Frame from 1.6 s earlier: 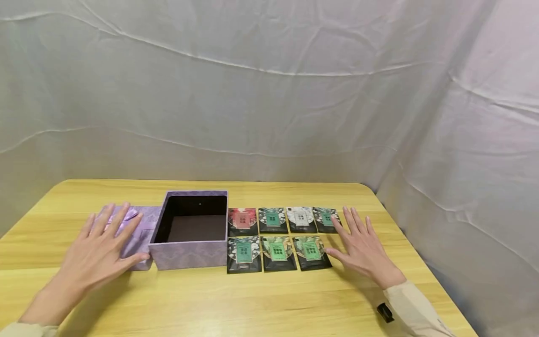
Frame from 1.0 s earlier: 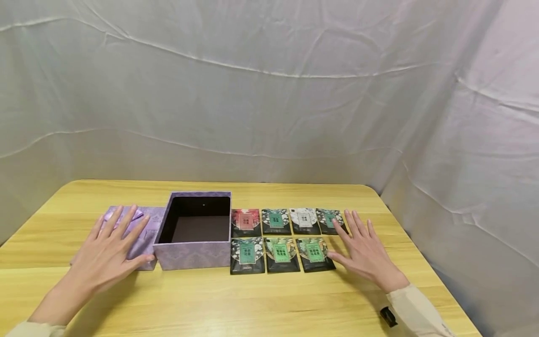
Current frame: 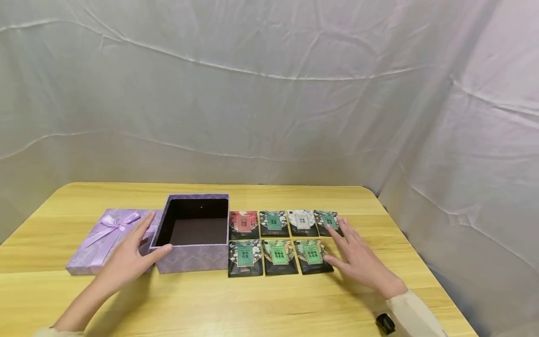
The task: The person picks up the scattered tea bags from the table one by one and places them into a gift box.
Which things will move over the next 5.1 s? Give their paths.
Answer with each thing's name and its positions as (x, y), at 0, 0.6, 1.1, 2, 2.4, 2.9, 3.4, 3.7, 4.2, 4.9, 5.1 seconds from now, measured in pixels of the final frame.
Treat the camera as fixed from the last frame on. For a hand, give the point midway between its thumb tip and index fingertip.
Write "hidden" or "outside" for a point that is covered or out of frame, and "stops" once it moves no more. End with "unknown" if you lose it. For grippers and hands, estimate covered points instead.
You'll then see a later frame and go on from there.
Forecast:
dark teal tea bag packet: (328, 224) (328, 224) (328, 224) (331, 224) (332, 221) (328, 218) (312, 216) (302, 213) (290, 214) (267, 210) (258, 205)
right hand: (327, 240) (335, 230) (334, 224) (332, 224) (333, 221) (330, 218) (314, 216) (304, 213) (290, 214) (268, 211) (261, 207)

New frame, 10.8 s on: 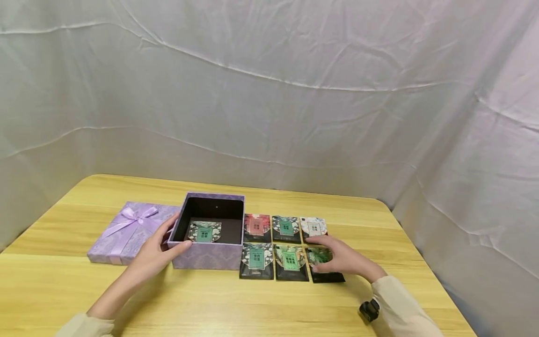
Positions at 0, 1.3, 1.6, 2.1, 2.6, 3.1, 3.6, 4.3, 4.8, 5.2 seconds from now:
light green tea bag packet: (323, 262) (325, 266) (323, 266) (322, 258) (311, 246) (298, 234) (288, 227) (275, 220) (272, 216) (262, 205)
right hand: (311, 253) (324, 268) (323, 268) (321, 259) (310, 247) (298, 236) (287, 229) (274, 222) (272, 217) (264, 208)

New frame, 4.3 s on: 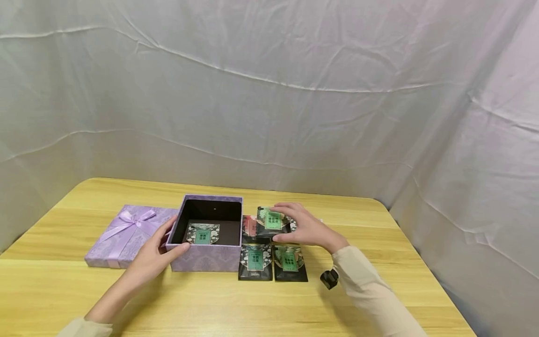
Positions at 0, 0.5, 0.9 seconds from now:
light green tea bag packet: (273, 221) (270, 217) (260, 206)
right hand: (272, 223) (270, 218) (262, 209)

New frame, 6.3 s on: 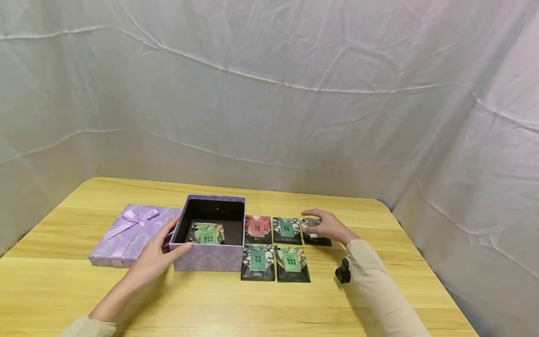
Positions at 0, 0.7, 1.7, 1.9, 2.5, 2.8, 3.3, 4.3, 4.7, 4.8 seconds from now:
white and black tea bag packet: (315, 232) (316, 231) (316, 229) (314, 229) (308, 229) (300, 228) (290, 228) (269, 213) (256, 209) (252, 209)
right hand: (304, 221) (314, 228) (315, 230) (313, 229) (308, 230) (300, 230) (290, 230) (270, 215) (258, 211) (256, 211)

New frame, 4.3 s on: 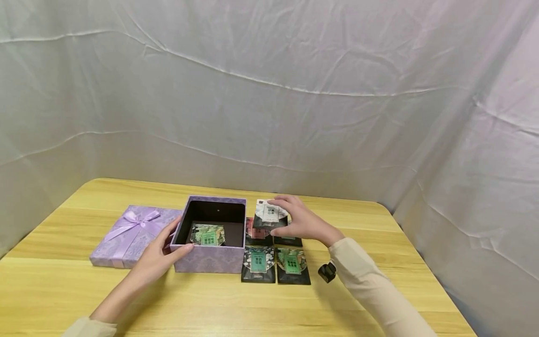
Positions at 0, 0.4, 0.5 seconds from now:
white and black tea bag packet: (270, 214) (258, 210) (254, 210)
right hand: (271, 216) (259, 213) (257, 213)

